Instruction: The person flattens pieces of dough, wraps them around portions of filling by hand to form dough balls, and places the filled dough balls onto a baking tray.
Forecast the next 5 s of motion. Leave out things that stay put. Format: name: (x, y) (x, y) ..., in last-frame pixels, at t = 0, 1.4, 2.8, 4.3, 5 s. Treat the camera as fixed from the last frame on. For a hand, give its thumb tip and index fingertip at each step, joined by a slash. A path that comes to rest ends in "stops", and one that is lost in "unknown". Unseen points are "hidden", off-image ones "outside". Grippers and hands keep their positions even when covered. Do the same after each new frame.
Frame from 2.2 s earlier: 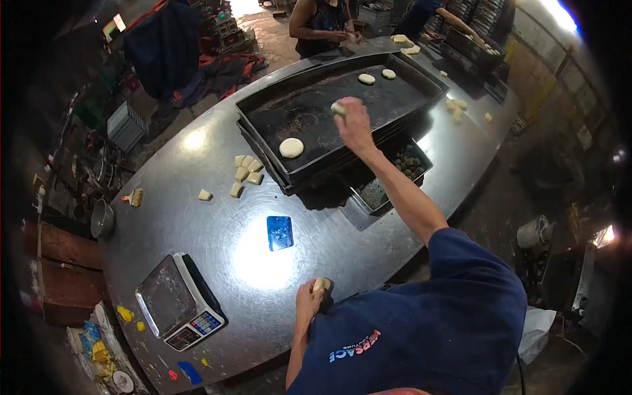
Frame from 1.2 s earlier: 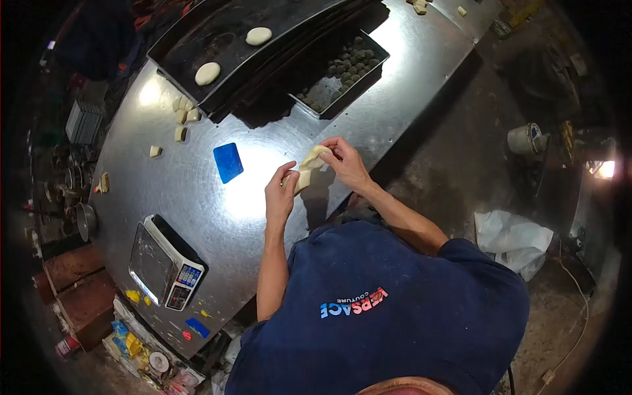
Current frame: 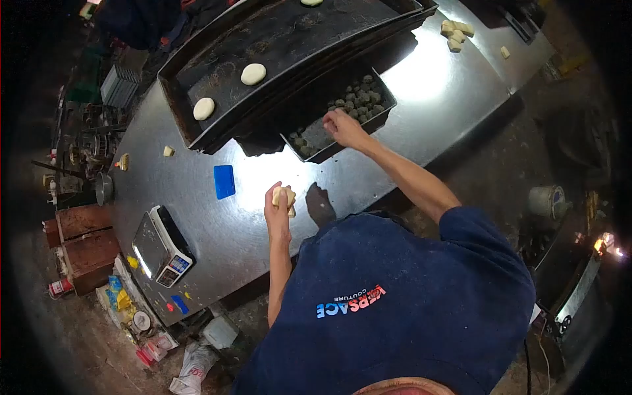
pale dough piece: (283, 196) (284, 208) (211, 228) (210, 232) (208, 240)
dark green filling ball: hidden (288, 178) (210, 227) hidden hidden
left hand: (281, 189)/(283, 184) (269, 203)/(282, 197) (204, 236)/(214, 215) (198, 233)/(207, 217) (194, 239)/(199, 216)
right hand: (326, 128)/(325, 119) (288, 186)/(287, 173) (211, 230)/(212, 220) (210, 225)/(211, 220) (204, 233)/(208, 227)

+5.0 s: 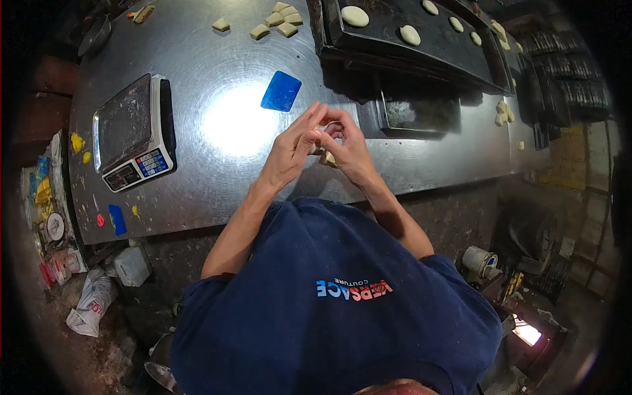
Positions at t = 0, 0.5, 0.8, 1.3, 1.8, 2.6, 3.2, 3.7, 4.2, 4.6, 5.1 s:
pale dough piece: (316, 143) (308, 143) (317, 157) (345, 174) (354, 183) (352, 181) (355, 182) (368, 125) outside (381, 4) (381, 4)
pale dough piece: (329, 158) (329, 158) (329, 158) (329, 158) (329, 158) (338, 156) (310, 176) (274, 137) (248, 130) (249, 139) (287, 141)
left hand: (315, 131)/(321, 108) (296, 125)/(316, 132) (317, 137)/(321, 152) (342, 169)/(336, 130) (296, 124)/(301, 111) (332, 148)/(335, 136) (309, 182)/(312, 171) (276, 136)/(271, 124) (260, 123)/(247, 120) (250, 130)/(255, 128) (294, 138)/(294, 131)
right hand: (315, 132)/(318, 129) (310, 143)/(310, 137) (315, 138)/(320, 129) (347, 168)/(342, 165) (353, 155)/(358, 144) (353, 144)/(361, 134) (357, 182)/(361, 169) (372, 118)/(369, 110) outside (465, 40)/(465, 36) (386, 112)/(388, 101)

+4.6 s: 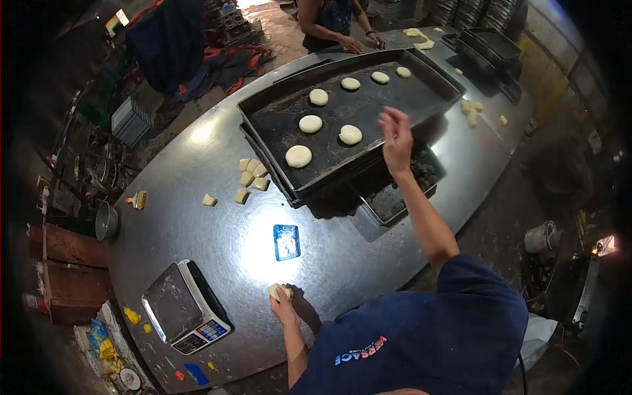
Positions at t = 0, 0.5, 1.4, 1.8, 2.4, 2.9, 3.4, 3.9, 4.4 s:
pale dough piece: (279, 292) (308, 289) (370, 266) (368, 270) (327, 314) (354, 310) (363, 305) (362, 282) (372, 273)
left hand: (276, 288)/(280, 283) (309, 286)/(307, 279) (369, 263)/(368, 255) (374, 280)/(361, 258) (307, 312)/(318, 302) (366, 323)/(361, 304) (359, 301)/(367, 303) (357, 295)/(338, 268) (281, 278)/(278, 268)
right hand: (384, 118)/(383, 111) (374, 209)/(371, 199) (382, 278)/(379, 267) (373, 276)/(365, 260) (338, 332)/(333, 319) (356, 309)/(356, 302) (363, 308)/(363, 299) (359, 279)/(354, 278) (359, 250)/(358, 237)

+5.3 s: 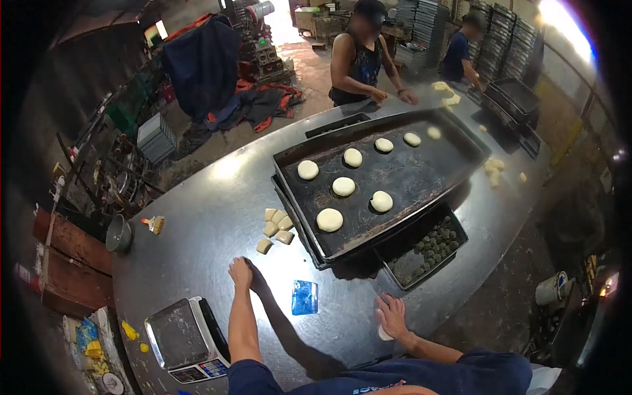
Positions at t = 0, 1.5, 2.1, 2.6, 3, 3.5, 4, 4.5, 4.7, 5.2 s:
pale dough piece: (385, 332) (417, 184) stops
pale dough piece: (238, 263) (320, 356) (360, 352) (351, 355) (342, 356) (325, 366) (340, 344) (349, 343) (354, 342) (334, 338)
left hand: (246, 267)/(243, 259) (327, 355)/(322, 348) (360, 351)/(361, 347) (355, 364)/(353, 358) (332, 365)/(333, 358) (312, 384)/(315, 371) (338, 373)/(313, 358) (336, 345)/(350, 340) (336, 344)/(363, 342) (318, 340)/(330, 331)
right hand: (378, 313)/(380, 299) (412, 264)/(417, 243) (413, 258)/(420, 249) (408, 252)/(414, 243) (343, 365)/(333, 353) (324, 378)/(314, 369) (344, 360)/(342, 349) (353, 366)/(352, 356) (355, 348)/(357, 341) (336, 351)/(336, 344)

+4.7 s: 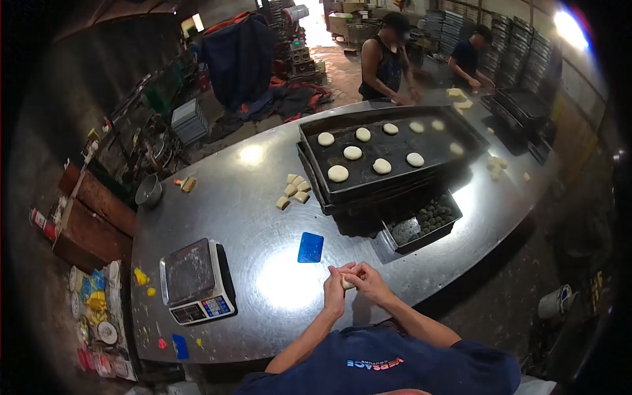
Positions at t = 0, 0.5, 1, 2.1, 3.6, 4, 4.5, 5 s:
pale dough piece: (348, 281) (331, 274) (344, 284) (374, 291) (390, 146) stops
pale dough piece: (282, 202) (282, 202) (282, 202) (282, 202) (301, 274) (312, 280) (334, 285) (386, 264)
left hand: (329, 266)/(354, 272) (315, 262)/(326, 258) (335, 259)/(345, 263) (290, 236)/(290, 233) (307, 269)/(302, 263) (318, 276)/(318, 273) (339, 281)/(338, 275) (379, 256)/(385, 255)
right hand: (346, 278)/(349, 274) (328, 268)/(329, 264) (336, 262)/(336, 256) (360, 268)/(363, 255) (393, 145)/(393, 139) (413, 233)/(416, 225) (409, 234)/(410, 229) (388, 264)/(391, 252)

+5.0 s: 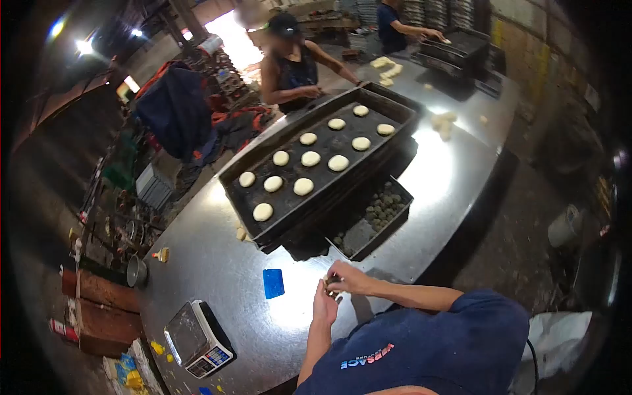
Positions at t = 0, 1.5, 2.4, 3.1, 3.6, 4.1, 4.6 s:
pale dough piece: (331, 286) (297, 322) (294, 314) (342, 311) (340, 312) (334, 315) (323, 128)
left hand: (322, 281)/(331, 276) (268, 319)/(300, 313) (281, 308)/(297, 310) (273, 311)/(262, 299) (253, 315)/(253, 310) (275, 309)/(280, 304) (253, 314)/(256, 310)
right hand: (331, 287)/(330, 275) (295, 319)/(300, 315) (283, 306)/(288, 289) (333, 302)/(333, 293) (324, 293)/(322, 278) (335, 313)/(336, 308) (323, 135)/(323, 129)

